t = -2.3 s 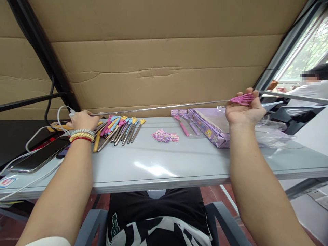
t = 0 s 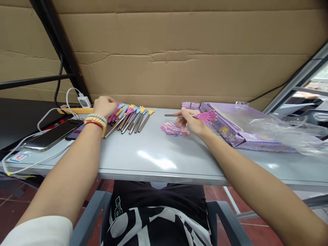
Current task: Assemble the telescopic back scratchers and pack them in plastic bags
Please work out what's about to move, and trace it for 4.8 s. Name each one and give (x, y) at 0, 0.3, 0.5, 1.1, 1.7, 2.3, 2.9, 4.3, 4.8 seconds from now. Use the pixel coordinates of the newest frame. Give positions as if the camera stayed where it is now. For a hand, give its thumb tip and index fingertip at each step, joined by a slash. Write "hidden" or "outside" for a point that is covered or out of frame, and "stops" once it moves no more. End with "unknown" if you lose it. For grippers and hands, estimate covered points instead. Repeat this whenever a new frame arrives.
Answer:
telescopic back scratcher with pink claw: (191, 116) (191, 115) (191, 115) (191, 115) (195, 112) (195, 111) (194, 113) (164, 113) (162, 120)
pink handle grip: hidden hidden hidden hidden (142, 111) (152, 117) (152, 117) (133, 108) (145, 114)
left hand: (119, 105)/(118, 106) (117, 111)/(112, 115) (117, 112)/(114, 115) (116, 113)/(110, 114) (141, 116)/(141, 112) (158, 119)/(155, 118) (159, 118)/(159, 117) (127, 101)/(125, 110) (140, 106)/(137, 113)
right hand: (181, 106)/(175, 116) (181, 107)/(176, 117) (180, 107)/(176, 118) (180, 108)/(176, 118) (185, 103)/(177, 113) (185, 108)/(179, 110) (186, 111)/(182, 112) (178, 116)/(178, 121) (167, 125)/(165, 129)

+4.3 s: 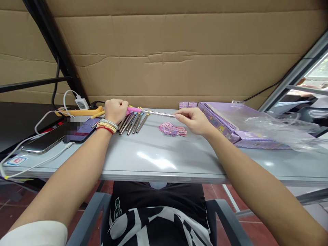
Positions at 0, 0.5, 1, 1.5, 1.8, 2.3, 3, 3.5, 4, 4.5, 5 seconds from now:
telescopic back scratcher with pink claw: (161, 114) (160, 121) (161, 120) (162, 121) (165, 120) (165, 120) (164, 119) (165, 118) (166, 107) (181, 96) (170, 98)
pink handle grip: (131, 109) (143, 115) (145, 115) (146, 116) (149, 117) (150, 118) (152, 122) (136, 115) (120, 109) (107, 103) (104, 101)
left hand: (125, 103)/(123, 111) (137, 107)/(135, 114) (138, 106)/(135, 114) (141, 108)/(137, 115) (150, 110)/(141, 120) (156, 122)/(148, 123) (163, 124)/(167, 120) (164, 119)/(157, 128) (146, 111)/(145, 115) (115, 101)/(117, 104) (113, 102)/(114, 102)
right hand: (175, 117)/(175, 121) (165, 125)/(163, 129) (166, 123)/(166, 130) (166, 124)/(168, 131) (168, 119)/(175, 126) (172, 124)/(170, 119) (175, 118)/(171, 116) (172, 116)/(172, 116) (199, 90)/(197, 102) (279, 76)/(257, 96) (257, 92)/(251, 96)

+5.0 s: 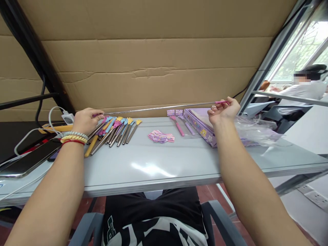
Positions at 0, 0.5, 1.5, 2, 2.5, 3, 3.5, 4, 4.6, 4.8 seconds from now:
telescopic back scratcher with pink claw: (156, 108) (155, 113) (145, 117) (146, 124) (147, 124) (150, 121) (155, 104) (150, 107) (155, 112) (153, 112)
pink handle grip: (92, 115) (91, 116) (108, 123) hidden hidden hidden (85, 111) (84, 116) (87, 115) (87, 115)
left hand: (102, 116)/(103, 115) (103, 119)/(101, 113) (129, 117)/(122, 121) (145, 126)/(139, 127) (147, 125)/(146, 125) (144, 122)/(143, 125) (100, 109)/(102, 111) (95, 115)/(97, 114) (100, 118)/(96, 116) (99, 118)/(95, 116)
right hand: (227, 99)/(223, 102) (220, 101)/(221, 103) (178, 101)/(172, 105) (155, 119)/(156, 121) (155, 130)/(159, 117) (163, 110)/(165, 116) (226, 95)/(222, 95) (223, 98)/(221, 96) (233, 99)/(221, 100) (234, 100)/(220, 100)

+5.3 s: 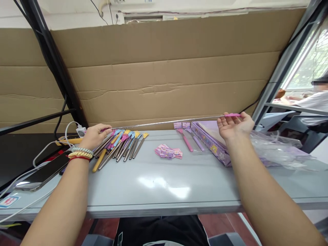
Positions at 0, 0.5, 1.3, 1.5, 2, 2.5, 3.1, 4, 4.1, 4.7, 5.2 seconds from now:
telescopic back scratcher with pink claw: (164, 122) (167, 123) (152, 144) (152, 143) (152, 140) (165, 119) (161, 123) (155, 128) (153, 130) (156, 142) (161, 137)
pink handle grip: (100, 130) hidden hidden hidden hidden (92, 126) hidden hidden (110, 136) (130, 137) (145, 139)
left hand: (112, 131)/(112, 131) (110, 131)/(107, 137) (149, 142)/(146, 148) (148, 141)/(145, 148) (148, 140)/(148, 142) (104, 126)/(107, 126) (107, 128)/(110, 128) (119, 135)/(123, 136) (127, 134)/(130, 134) (153, 145)/(155, 144) (151, 140)/(140, 144)
right hand: (241, 114)/(235, 115) (238, 103)/(233, 115) (154, 144)/(161, 155) (157, 141)/(158, 154) (162, 130)/(164, 137) (242, 108)/(234, 112) (239, 109)/(236, 113) unknown

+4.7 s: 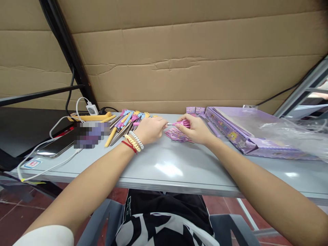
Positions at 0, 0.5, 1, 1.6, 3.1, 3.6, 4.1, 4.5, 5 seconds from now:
telescopic back scratcher with pink claw: (168, 124) (173, 118) (201, 121) (196, 116) (174, 112) (175, 115) (172, 107) (163, 95) (177, 103)
pink handle grip: (140, 116) (156, 119) (178, 126) (178, 128) (161, 118) (163, 120) (160, 115) (155, 107) (164, 115)
long clear plastic bag: hidden hidden hidden hidden hidden hidden hidden (172, 102) (160, 131)
left hand: (164, 126)/(166, 126) (162, 120)/(150, 125) (177, 132)/(174, 131) (178, 137)/(176, 134) (157, 122)/(154, 126) (158, 123)/(156, 126) (158, 119)/(155, 121) (154, 114)/(152, 115) (162, 122)/(161, 121)
right hand: (175, 125)/(179, 125) (185, 118)/(186, 119) (178, 122)/(172, 132) (177, 122)/(181, 129) (230, 110)/(226, 112) unknown

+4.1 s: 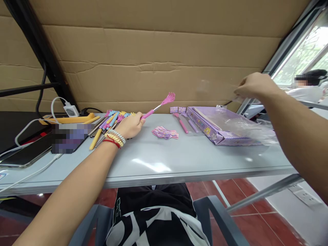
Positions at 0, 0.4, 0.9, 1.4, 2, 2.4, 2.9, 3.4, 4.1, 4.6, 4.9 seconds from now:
telescopic back scratcher with pink claw: (157, 107) (148, 96) (161, 103) (174, 107) (158, 123) (161, 116) (159, 121) (158, 120) (157, 116) (154, 116) (151, 114)
pink handle grip: (147, 115) (141, 108) (150, 115) (169, 124) (168, 138) (168, 131) (169, 126) (168, 127) (167, 123) (164, 123) (163, 122)
long clear plastic bag: hidden (157, 103) (147, 131) (147, 131) (147, 131) (143, 95) (113, 82) (117, 87) (119, 87) (115, 80) (111, 75)
left hand: (144, 119)/(142, 122) (140, 115)/(139, 115) (149, 122)/(148, 121) (149, 120)/(144, 124) (143, 134)/(141, 127) (140, 115)/(137, 106) (124, 104)/(119, 100) (135, 104)/(131, 105) (141, 107)/(134, 106) (142, 107)/(137, 107) (149, 117)/(142, 112)

